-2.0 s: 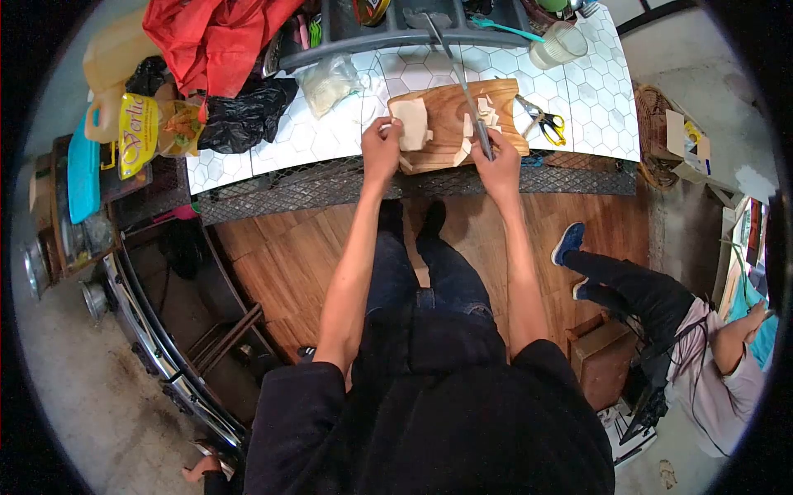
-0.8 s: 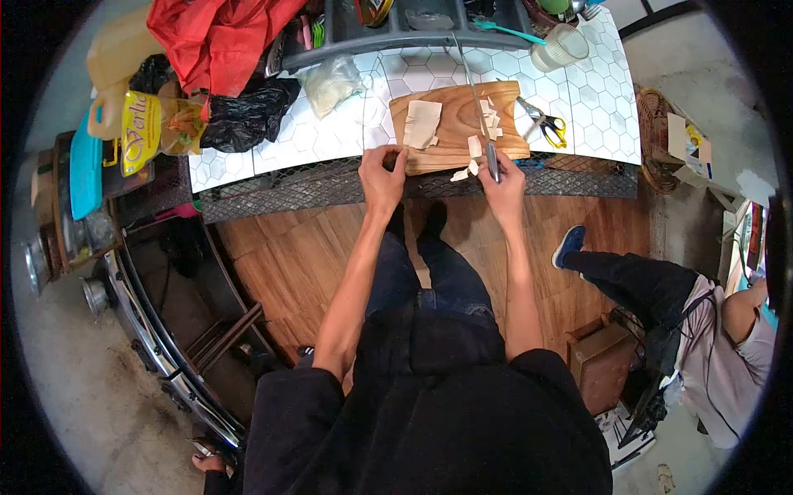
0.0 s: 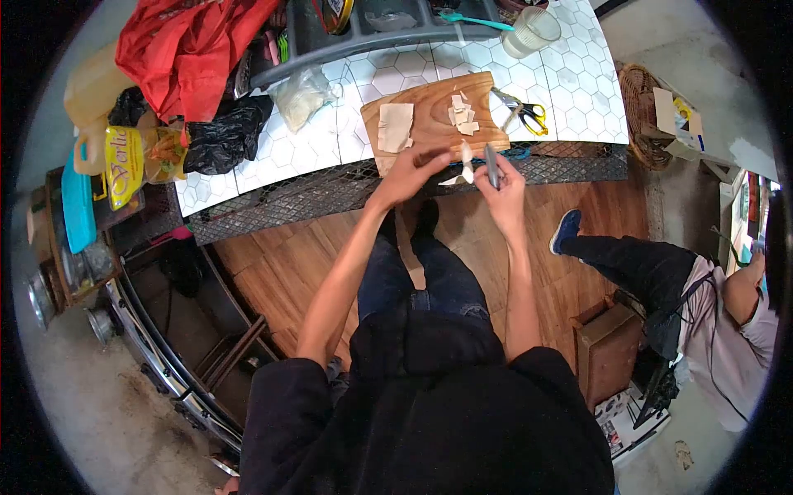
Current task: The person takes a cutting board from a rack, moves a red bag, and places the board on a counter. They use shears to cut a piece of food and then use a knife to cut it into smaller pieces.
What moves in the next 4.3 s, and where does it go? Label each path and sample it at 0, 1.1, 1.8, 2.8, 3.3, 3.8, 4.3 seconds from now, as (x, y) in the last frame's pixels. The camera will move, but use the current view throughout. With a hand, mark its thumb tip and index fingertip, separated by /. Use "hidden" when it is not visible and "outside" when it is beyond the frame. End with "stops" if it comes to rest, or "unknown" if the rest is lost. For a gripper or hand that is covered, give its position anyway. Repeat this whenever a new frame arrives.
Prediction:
long kitchen knife: (481, 118) (439, 116) (478, 102) (427, 95) (445, 124) (432, 140) (435, 137)
beige food sheet: (395, 126) (395, 126) (395, 126) (366, 127) (346, 133) stops
beige food sheet: (387, 163) (406, 148) (451, 163) (412, 148) (412, 137) (412, 138) (401, 134)
left hand: (446, 157)/(447, 150) (411, 165)/(407, 151) (419, 154)/(413, 147) (360, 118)/(342, 108) (416, 150)/(409, 124) (416, 146)/(411, 123) (391, 121)/(385, 103)
right hand: (478, 174)/(479, 157) (429, 164)/(431, 165) (461, 162)/(469, 151) (421, 147)/(426, 133) (455, 176)/(451, 188) (444, 184)/(434, 191) (448, 185)/(440, 187)

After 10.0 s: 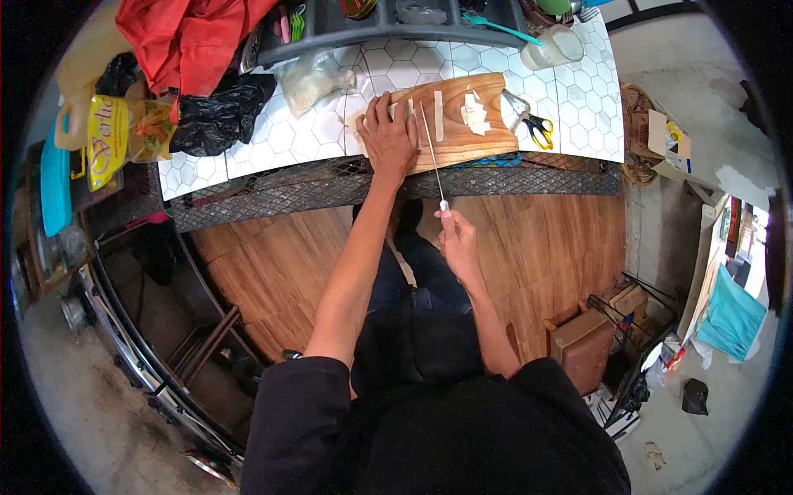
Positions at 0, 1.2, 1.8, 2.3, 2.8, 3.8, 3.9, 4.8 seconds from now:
long kitchen knife: (434, 161) (448, 153) (441, 149) (426, 153) (424, 152) stops
right hand: (444, 211)/(434, 216) (455, 204)/(445, 211) (455, 196)/(444, 204) (443, 198)/(435, 210) (441, 198)/(436, 208) (440, 196)/(437, 204) stops

